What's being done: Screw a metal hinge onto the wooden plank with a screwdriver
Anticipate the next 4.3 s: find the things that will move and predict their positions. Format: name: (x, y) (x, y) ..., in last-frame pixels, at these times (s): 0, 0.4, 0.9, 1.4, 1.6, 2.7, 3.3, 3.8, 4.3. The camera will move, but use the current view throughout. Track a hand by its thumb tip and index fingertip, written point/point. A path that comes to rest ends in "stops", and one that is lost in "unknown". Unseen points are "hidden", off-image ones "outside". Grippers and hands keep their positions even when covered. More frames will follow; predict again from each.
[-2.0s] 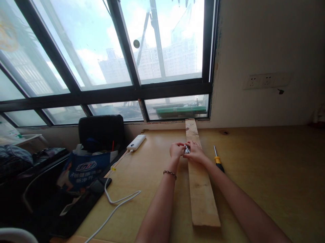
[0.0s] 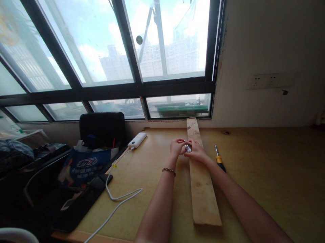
small square wood piece: hidden (180, 150) (180, 150) (180, 150) (180, 150) (180, 150) (179, 151) (157, 153) (158, 154)
small dark screws: hidden (171, 143) (168, 149) (166, 155) (166, 154) (169, 156) stops
left hand: (187, 143)/(185, 142) (171, 141)/(171, 141) (164, 154)/(165, 154) (165, 156)/(165, 156) (162, 157)/(162, 156) (169, 155)/(169, 155) (174, 151)/(173, 150) (151, 153)/(151, 153) (154, 151)/(152, 147)
right hand: (185, 155)/(186, 143) (185, 156)/(186, 143) (185, 156)/(186, 144) (185, 155)/(186, 144) (186, 155)/(186, 144) (185, 155)/(186, 144) (185, 157)/(186, 143) (184, 154)/(187, 142) (187, 149)/(190, 137)

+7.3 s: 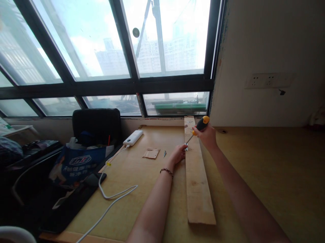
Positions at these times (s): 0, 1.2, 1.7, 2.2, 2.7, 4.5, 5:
yellow and black screwdriver: (199, 128) (201, 127) (200, 128) (199, 129) (198, 129) (217, 162) (216, 165)
right hand: (193, 127)/(200, 125) (196, 125)/(202, 125) (195, 127)/(200, 127) (193, 128)/(199, 127) (191, 129)/(197, 128) (221, 165)/(212, 160) (219, 164)/(211, 162)

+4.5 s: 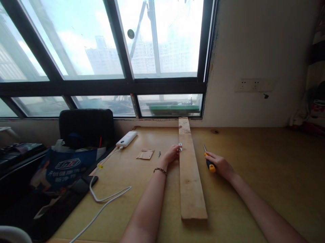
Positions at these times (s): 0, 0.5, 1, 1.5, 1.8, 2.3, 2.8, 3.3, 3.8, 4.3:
right hand: (213, 163)/(204, 159) (211, 163)/(204, 161) (214, 160)/(206, 154) (187, 154)/(185, 144) (186, 150)/(183, 144) (189, 150)/(183, 145) (189, 150)/(184, 145) (188, 151)/(180, 147) (186, 151)/(179, 151) (187, 151)/(179, 148)

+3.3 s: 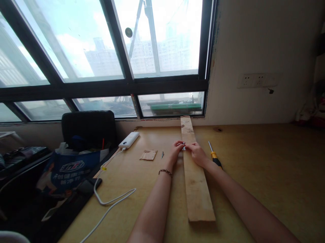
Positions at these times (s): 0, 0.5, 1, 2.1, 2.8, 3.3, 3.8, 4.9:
left hand: (184, 145)/(184, 144) (184, 145)/(184, 143) (185, 145)/(184, 144) (174, 142)/(173, 140) (186, 150)/(185, 148) stops

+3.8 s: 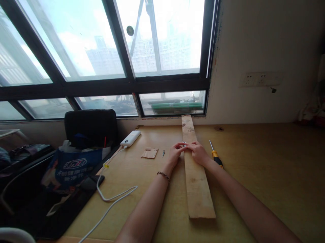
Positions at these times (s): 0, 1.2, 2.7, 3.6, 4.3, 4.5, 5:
small dark screws: hidden hidden (178, 150) hidden (165, 151) stops

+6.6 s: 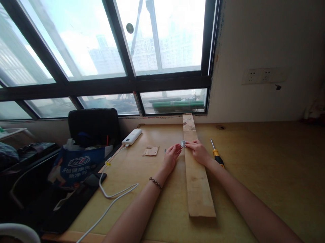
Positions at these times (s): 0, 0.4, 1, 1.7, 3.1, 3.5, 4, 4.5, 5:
metal hinge: (183, 144) (183, 144) (183, 146) hidden (195, 164) (196, 165) (196, 168) (197, 168) (199, 169)
left hand: (177, 146)/(179, 145) (183, 150)/(184, 143) (185, 152)/(185, 146) (157, 150)/(157, 147) (195, 168)/(196, 161) (196, 172)/(200, 165) (197, 172)/(197, 172) stops
right hand: (192, 148)/(184, 144) (192, 149)/(183, 145) (190, 150)/(181, 147) (201, 160)/(188, 151) (197, 165)/(195, 166) (195, 167)/(196, 167) (198, 165)/(200, 162) (199, 165)/(197, 159) (198, 167)/(196, 160)

